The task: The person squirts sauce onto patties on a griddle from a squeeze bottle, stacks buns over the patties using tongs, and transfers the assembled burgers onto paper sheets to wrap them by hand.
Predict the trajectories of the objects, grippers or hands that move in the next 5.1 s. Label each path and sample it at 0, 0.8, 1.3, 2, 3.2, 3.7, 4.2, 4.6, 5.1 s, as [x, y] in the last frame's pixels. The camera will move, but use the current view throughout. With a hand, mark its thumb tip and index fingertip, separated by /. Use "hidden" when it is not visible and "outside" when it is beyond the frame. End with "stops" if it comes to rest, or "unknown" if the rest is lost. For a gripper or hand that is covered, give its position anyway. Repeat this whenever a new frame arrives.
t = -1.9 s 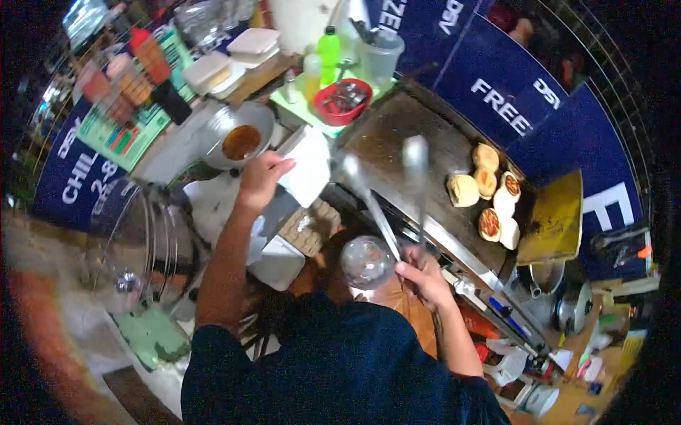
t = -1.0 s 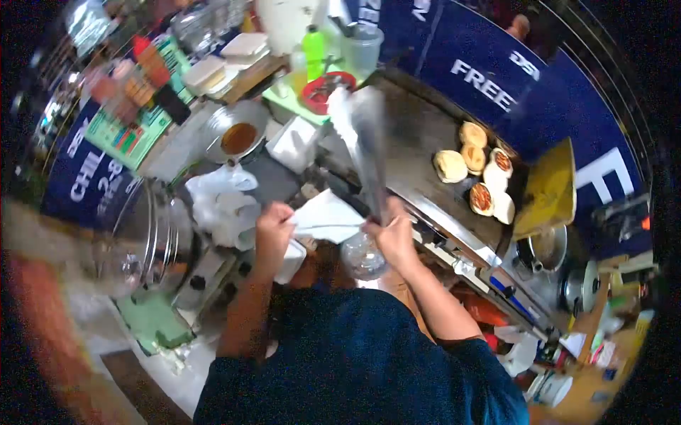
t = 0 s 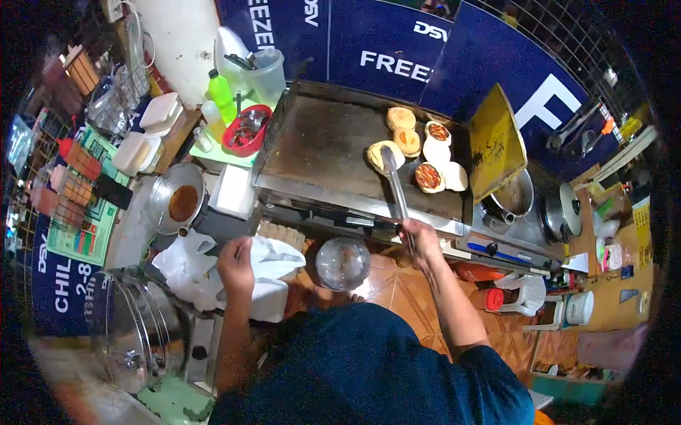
metal tongs: [398, 197] [314, 264] [275, 264] [310, 259] [320, 262] [312, 257] [250, 155] [210, 146] [192, 153]
white wrapper bag: [275, 258] [244, 242] [226, 242] [204, 228] [214, 236] stops
white wrapper bag: hidden hidden hidden hidden [239, 184] [235, 190] [226, 185] [213, 195] [206, 203]
left hand: [248, 242]/[247, 242] [265, 252]/[266, 246] [246, 248]/[246, 242] [234, 196]/[229, 195] [233, 192]/[230, 196] [227, 193]/[224, 193] [217, 187]/[218, 193] [202, 186]/[208, 189] [200, 195]/[206, 195]
right hand: [406, 223]/[403, 225] [346, 276]/[345, 276] [282, 268]/[284, 274] [339, 274]/[343, 275] [352, 286]/[352, 279] [349, 278]/[345, 269] [245, 215]/[252, 205] [222, 189]/[224, 181] [210, 195]/[212, 184]

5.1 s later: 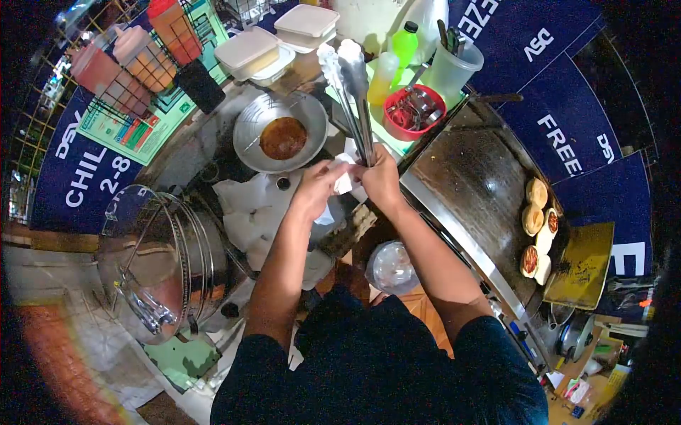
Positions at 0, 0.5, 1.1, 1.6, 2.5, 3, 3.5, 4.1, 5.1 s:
metal tongs: [353, 104] [315, 126] [333, 146] [462, 179] [486, 260] [526, 273] [525, 266] [459, 298] [412, 309]
burger with golden bun: [533, 220] [533, 220] [533, 220] [533, 220] [533, 220] [533, 220] [534, 219] [410, 256] [342, 280]
white wrapper bag: [343, 175] [293, 197] [322, 243] [392, 262] [387, 281] [371, 279] [386, 270] [419, 238] [356, 285]
left hand: [344, 164]/[346, 165] [261, 209]/[266, 200] [311, 250]/[321, 243] [401, 294]/[391, 289] [373, 284]/[374, 275] [379, 284]/[378, 281] [399, 257]/[390, 253] [432, 266]/[434, 256] [338, 282]/[337, 275]
right hand: [351, 168]/[360, 156] [372, 149]/[372, 136] [342, 249]/[343, 210] [422, 277]/[435, 247] [474, 311]/[474, 298] [518, 290]/[511, 294] [512, 295]/[507, 289] [475, 326]/[485, 311] [460, 322]/[454, 308]

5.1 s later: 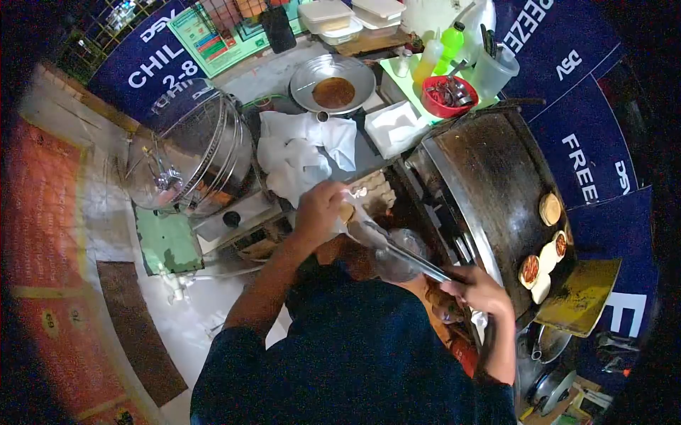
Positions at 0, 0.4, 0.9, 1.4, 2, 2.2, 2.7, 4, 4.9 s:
metal tongs: [402, 253] [460, 223] [455, 209] [498, 200] [527, 230] [516, 185] [488, 218] [500, 236] [405, 255]
burger with golden bun: [550, 209] [550, 209] [550, 209] [550, 209] [550, 209] [550, 209] [550, 209] [478, 173] hidden
white wrapper bag: [356, 221] [344, 187] [164, 111] [166, 139] stops
white wrapper bag: hidden hidden hidden hidden [416, 143] [429, 182] [400, 219] [354, 191] [369, 190]
left hand: [342, 195]/[343, 189] [326, 154]/[329, 152] [138, 82]/[141, 77] [268, 112]/[269, 107] [428, 154]/[411, 149] [447, 209]/[430, 199] [391, 203]/[399, 196] [383, 164]/[378, 162] [383, 228]/[386, 224]
right hand: [447, 282]/[445, 269] [484, 280]/[480, 263] [482, 265]/[478, 247] [506, 262]/[499, 254] [491, 279]/[498, 267] [465, 234]/[478, 226] [465, 266]/[472, 261] [497, 287]/[516, 270] [412, 271]/[411, 262]

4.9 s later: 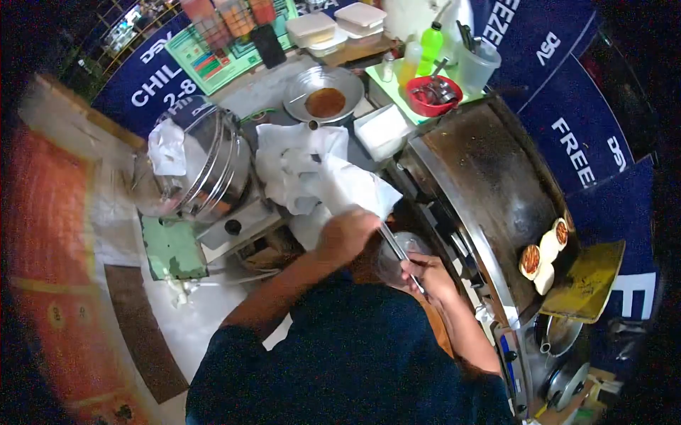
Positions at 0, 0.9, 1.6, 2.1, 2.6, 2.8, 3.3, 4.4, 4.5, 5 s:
metal tongs: [396, 250] [440, 197] [486, 186] [516, 224] [512, 230] [508, 224] [483, 178] [398, 77] [389, 78] [386, 77]
white wrapper bag: [360, 191] [188, 114] stops
white wrapper bag: hidden hidden hidden [390, 118] [390, 118] [392, 120] [391, 121] [366, 113] [363, 118] [366, 112]
left hand: [371, 222]/[373, 219] [153, 79]/[158, 74] [225, 103]/[224, 98] [393, 135]/[387, 135] [394, 144]/[392, 142] [392, 140]/[387, 138] [390, 125]/[382, 126] [365, 101]/[367, 110] [368, 105]/[369, 112] [363, 117]/[361, 120]
right hand: [403, 264]/[403, 257] [490, 254]/[481, 227] [510, 252]/[508, 232] [520, 280]/[516, 281] [514, 292]/[514, 288] [509, 289]/[510, 275] [485, 242]/[483, 235] [380, 114]/[388, 112] [374, 114]/[383, 112] [385, 115]/[392, 111]

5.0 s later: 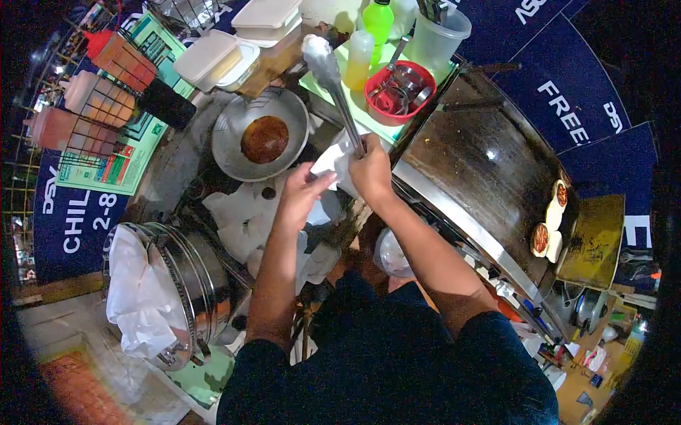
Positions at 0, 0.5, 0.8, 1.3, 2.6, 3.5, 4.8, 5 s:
metal tongs: [336, 98] [309, 120] [321, 114] [454, 156] [547, 293] [536, 293] [506, 306] [493, 309]
bottom bun with sauced patty: [541, 239] [541, 239] [541, 239] [541, 239] [541, 239] [546, 248] [511, 240] [490, 239]
top bun half: [554, 245] [554, 245] [554, 245] [554, 245] [557, 247] [546, 240] [504, 232] [483, 232]
white wrapper bag: [331, 165] [270, 223] [298, 238] [389, 283] [466, 266] [468, 274] [454, 307] [452, 307]
left hand: [329, 171]/[326, 170] [242, 225]/[235, 215] [274, 229]/[270, 219] [381, 264]/[370, 268] [420, 294]/[426, 286] [422, 283]/[427, 275] [464, 259]/[453, 256] [465, 253]/[454, 250]
right hand: [354, 153]/[360, 142] [358, 156]/[361, 144] [358, 164]/[366, 150] [403, 260]/[417, 237] [535, 312]/[530, 312] [528, 317]/[523, 319] [496, 351]/[498, 333] [489, 356]/[494, 337]

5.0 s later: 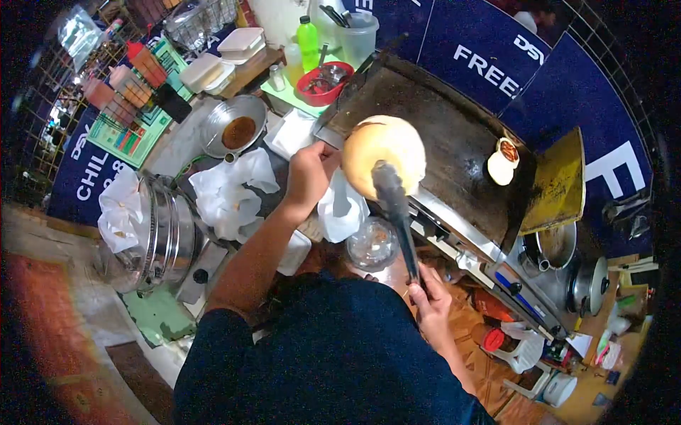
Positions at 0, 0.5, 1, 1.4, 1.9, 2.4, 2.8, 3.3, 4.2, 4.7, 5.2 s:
metal tongs: [400, 223] [381, 229] [361, 253] [327, 238] [293, 234] [296, 195] [300, 188] [296, 190] [328, 168] [437, 163] [462, 166]
bottom bun with sauced patty: [388, 161] [336, 191] hidden hidden hidden hidden hidden hidden hidden hidden hidden
top bun half: [381, 157] [335, 186] hidden hidden hidden hidden hidden hidden hidden hidden hidden
white wrapper bag: [340, 208] [322, 181] [303, 200] [283, 204] [270, 239] [89, 307] [77, 269] [97, 270] [101, 253] stops
white wrapper bag: hidden hidden hidden hidden hidden hidden hidden hidden [251, 139] [283, 130] [287, 126]
left hand: [340, 154]/[334, 157] [322, 157]/[323, 160] [327, 227]/[330, 218] [288, 223]/[289, 215] [251, 243]/[249, 235] [45, 299]/[49, 298] [52, 278]/[54, 278] [62, 263]/[64, 265] [86, 239]/[77, 231] [272, 142]/[269, 140] [284, 122]/[278, 128]
right hand: [412, 285]/[416, 265] [415, 270]/[417, 247] [374, 265]/[373, 269] [352, 254]/[352, 257] [362, 244]/[364, 225] [354, 206]/[349, 191] [354, 203]/[351, 188] [339, 202]/[347, 188] [383, 191]/[384, 182] [470, 226]/[466, 228] [472, 232]/[466, 224]

